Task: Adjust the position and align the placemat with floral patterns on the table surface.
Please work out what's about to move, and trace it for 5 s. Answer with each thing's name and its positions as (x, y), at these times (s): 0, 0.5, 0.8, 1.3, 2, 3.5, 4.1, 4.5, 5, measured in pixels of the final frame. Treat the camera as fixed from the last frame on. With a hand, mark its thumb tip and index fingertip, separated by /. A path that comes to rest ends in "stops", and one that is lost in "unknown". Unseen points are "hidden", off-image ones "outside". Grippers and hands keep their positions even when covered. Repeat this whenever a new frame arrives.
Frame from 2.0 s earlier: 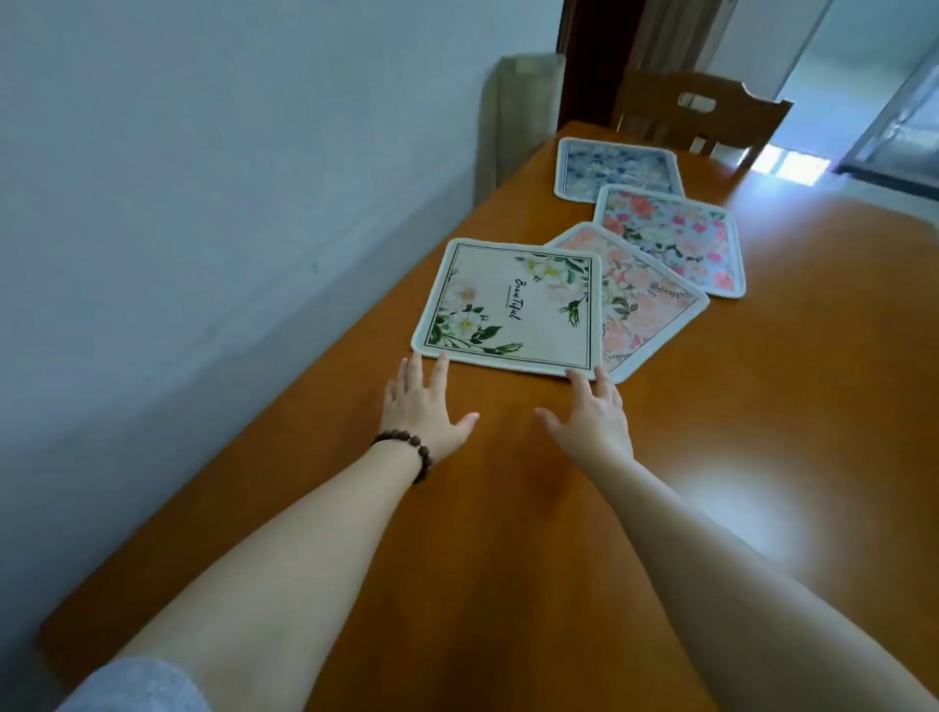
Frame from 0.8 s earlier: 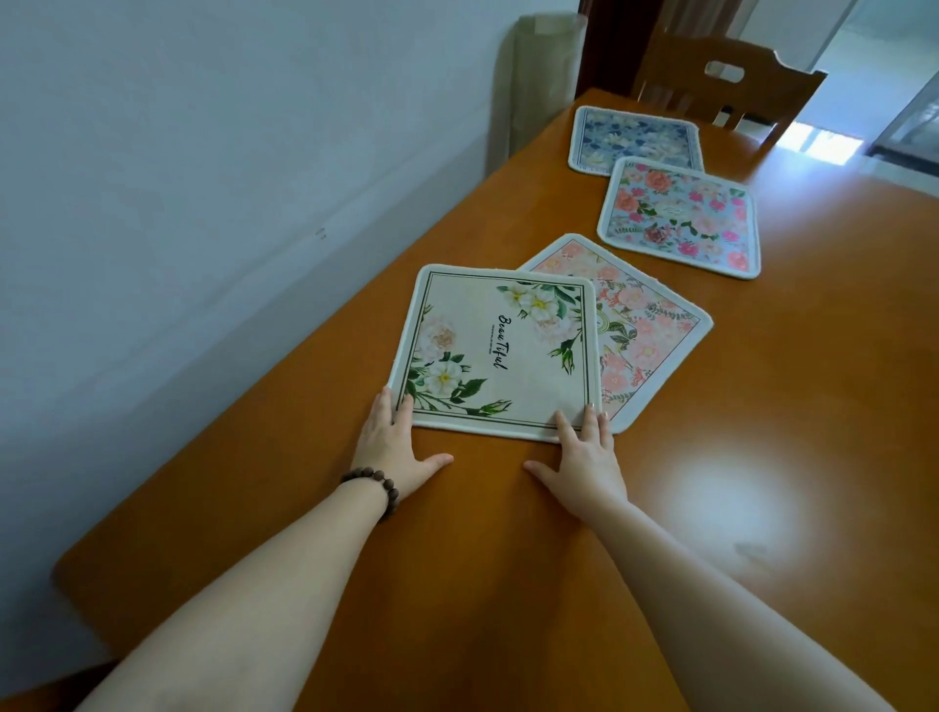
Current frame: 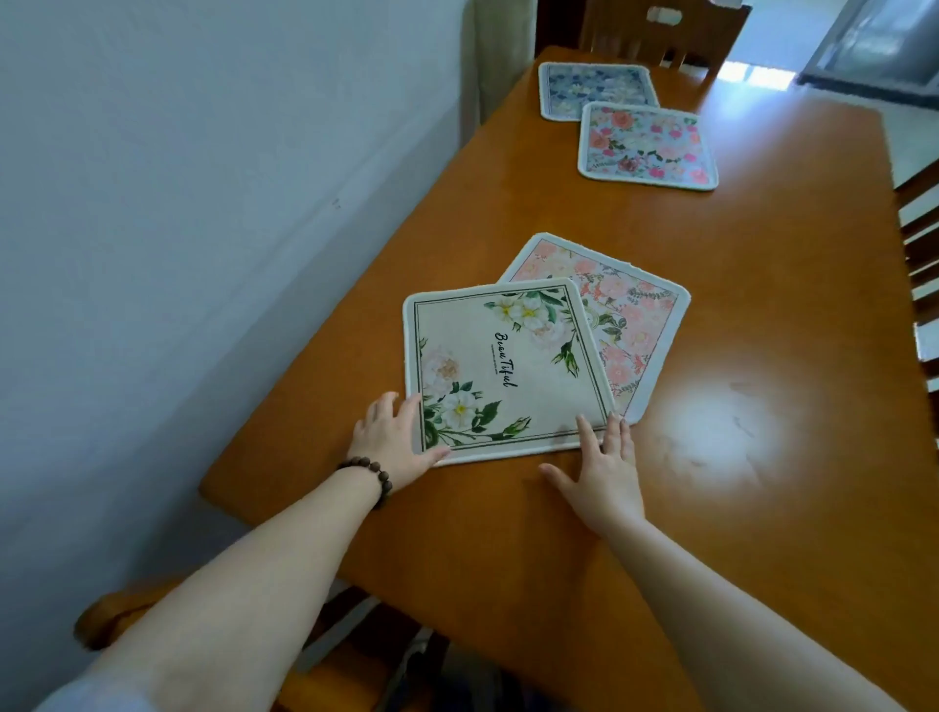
cream placemat with white flowers and 'Beautiful' text: (503, 366) (501, 368) (503, 370) (491, 410) (459, 471) (443, 453) (457, 468) stops
pink floral placemat: (602, 316) (579, 316) stops
left hand: (449, 442)/(416, 390) (465, 356)/(447, 295) (476, 340)/(461, 290) (433, 410)/(412, 361) (377, 530)/(357, 465) (322, 548)/(343, 440) (324, 572)/(350, 455) (322, 566)/(345, 456) (322, 569)/(324, 452)
right hand: (542, 457)/(584, 409) (493, 441)/(550, 416) (491, 436)/(548, 416) (532, 467)/(561, 436) (498, 561)/(522, 514) (431, 545)/(510, 504) (423, 625)/(503, 537) (429, 616)/(506, 538) (435, 630)/(538, 570)

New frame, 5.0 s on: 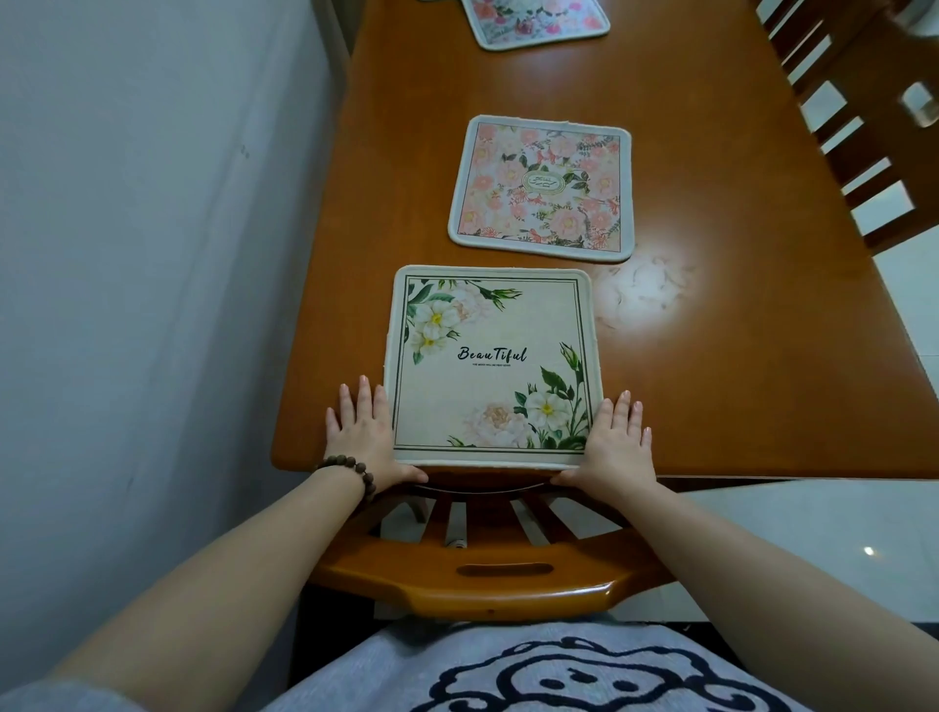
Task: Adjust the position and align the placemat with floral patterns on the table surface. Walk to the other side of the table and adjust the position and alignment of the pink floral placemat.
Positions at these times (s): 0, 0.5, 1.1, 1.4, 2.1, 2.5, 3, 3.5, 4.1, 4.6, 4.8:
left hand: (430, 474)/(378, 382) (431, 483)/(377, 379) (570, 390)/(531, 331) (690, 403)/(657, 338) outside/(898, 341) outside/(935, 289) outside/(891, 175) (913, 102)/(845, 99) (791, 102)/(751, 125) (763, 129)/(738, 160) (732, 151)/(706, 179)
right hand: (550, 473)/(610, 393) (546, 478)/(612, 390) (655, 415)/(709, 381) (787, 441)/(846, 421) outside outside outside outside/(938, 24) (783, 61)/(748, 51) (729, 91)/(693, 87) (697, 107)/(661, 99)

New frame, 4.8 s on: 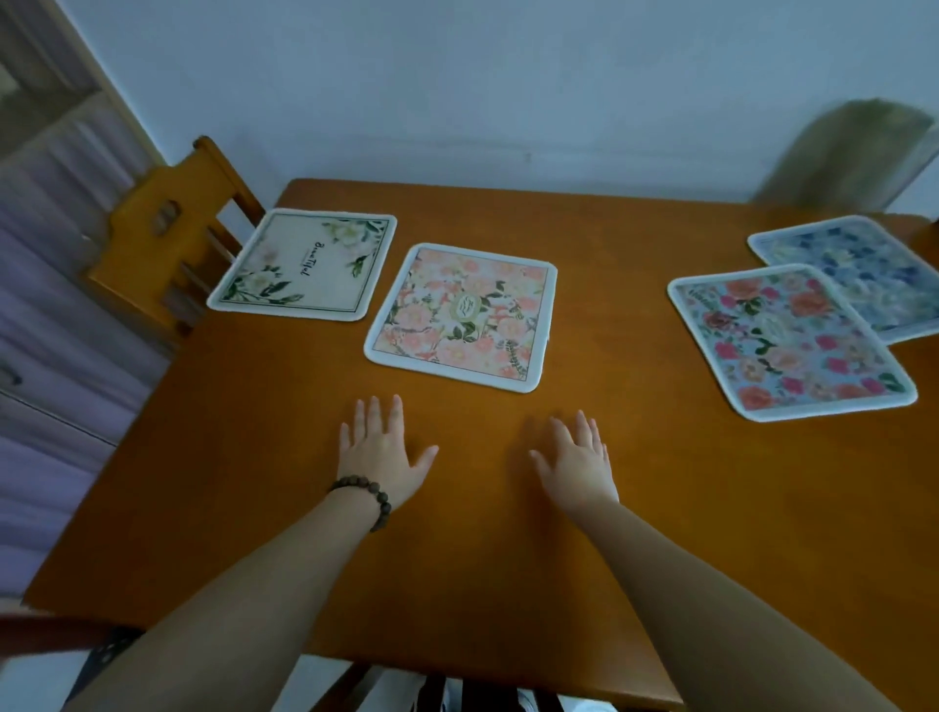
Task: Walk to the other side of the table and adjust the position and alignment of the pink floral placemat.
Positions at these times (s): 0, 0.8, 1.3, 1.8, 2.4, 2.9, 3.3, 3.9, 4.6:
pink floral placemat: (465, 310) (467, 309) (485, 340) (481, 386) (474, 452) (482, 482) (484, 486) (487, 482) (485, 498)
left hand: (435, 441)/(393, 391) (432, 351)/(394, 316) (452, 392)/(408, 352) (451, 470)/(402, 423) (442, 579)/(398, 512) (449, 649)/(418, 567) (421, 585)/(381, 509) (452, 548)/(402, 481) (403, 526)/(346, 461)
right hand: (535, 446)/(557, 412) (486, 355)/(518, 317) (511, 392)/(542, 356) (516, 464)/(549, 421) (530, 548)/(557, 496) (546, 583)/(572, 538) (567, 584)/(609, 543) (552, 529)/(587, 490) (544, 563)/(598, 511)

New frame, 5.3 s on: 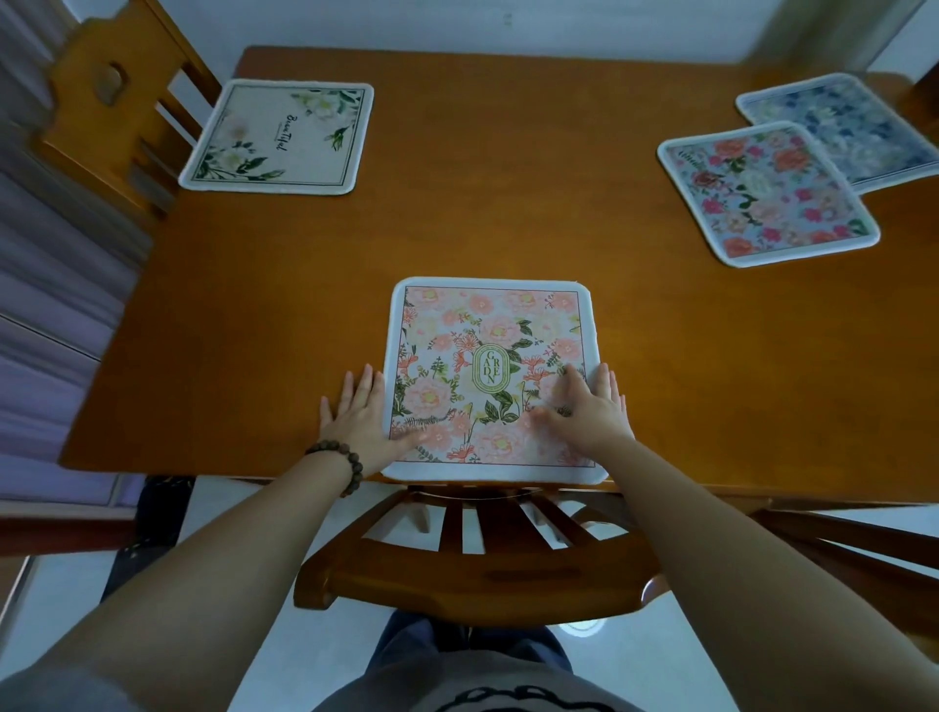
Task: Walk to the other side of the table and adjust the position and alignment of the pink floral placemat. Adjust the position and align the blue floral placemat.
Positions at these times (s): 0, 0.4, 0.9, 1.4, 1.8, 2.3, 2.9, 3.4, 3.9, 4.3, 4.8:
left hand: (431, 431)/(379, 369) (446, 511)/(407, 389) (444, 488)/(405, 385) (447, 453)/(409, 385) (501, 416)/(478, 342) (704, 435)/(682, 350) (853, 449)/(808, 365) (911, 439)/(845, 370) (866, 376)/(806, 317) (823, 318)/(772, 264) (764, 259)/(717, 215)
right hand: (532, 403)/(569, 361) (534, 507)/(572, 395) (543, 486)/(568, 395) (546, 464)/(587, 387) (620, 415)/(676, 365) (858, 490)/(931, 460) outside outside outside (885, 312)/(900, 282) (839, 242)/(864, 214)

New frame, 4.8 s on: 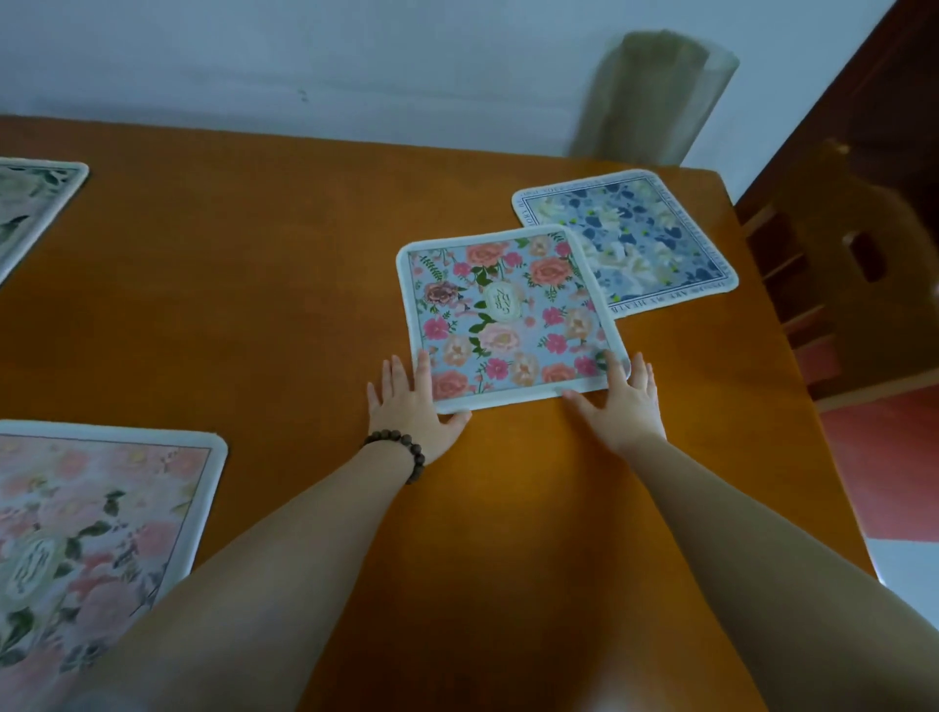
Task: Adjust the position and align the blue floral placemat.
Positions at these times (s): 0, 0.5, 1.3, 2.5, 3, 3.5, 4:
light blue placemat with pink roses: (503, 304) (499, 319) (504, 450) (495, 526) (473, 490) (472, 478) (503, 477)
left hand: (470, 406)/(420, 346) (459, 404)/(420, 353) (421, 615)/(387, 529) outside/(402, 688) (394, 595)/(323, 536) (456, 610)/(377, 546) (435, 506)/(401, 445)
right hand: (564, 386)/(610, 347) (550, 392)/(596, 359) (538, 624)/(596, 549) (555, 683)/(593, 614) outside/(488, 664) (562, 502)/(598, 455) (534, 642)/(578, 579)

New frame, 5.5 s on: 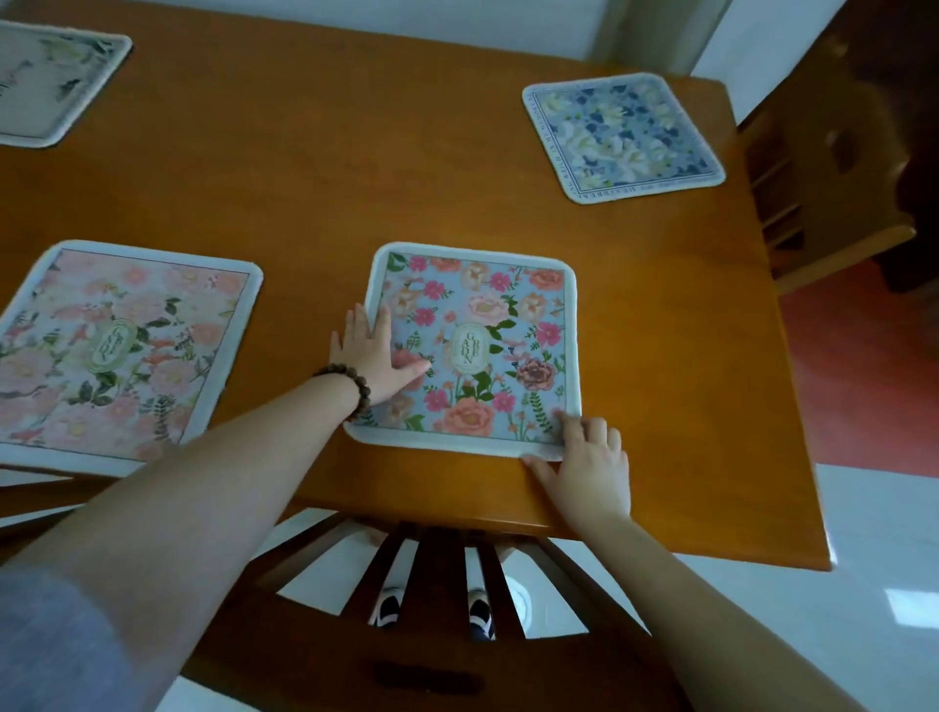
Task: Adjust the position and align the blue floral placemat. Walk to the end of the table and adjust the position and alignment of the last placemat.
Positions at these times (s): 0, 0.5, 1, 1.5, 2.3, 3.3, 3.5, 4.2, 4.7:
light blue placemat with pink roses: (469, 349) (464, 357) (464, 399) (466, 393) (471, 393) (451, 388) stops
left hand: (431, 363)/(385, 302) (422, 459)/(357, 369) (401, 523)/(358, 415) (400, 512)/(349, 410) (401, 508)/(361, 416) (694, 465)/(677, 388) (825, 462)/(795, 384) outside/(912, 243) (817, 166)/(758, 148)
right hand: (525, 446)/(561, 405) (486, 439)/(545, 389) (486, 541)/(542, 437) (510, 520)/(560, 440) (512, 528)/(556, 458) (820, 547)/(866, 515) (936, 526)/outside outside (931, 110)/(918, 78)

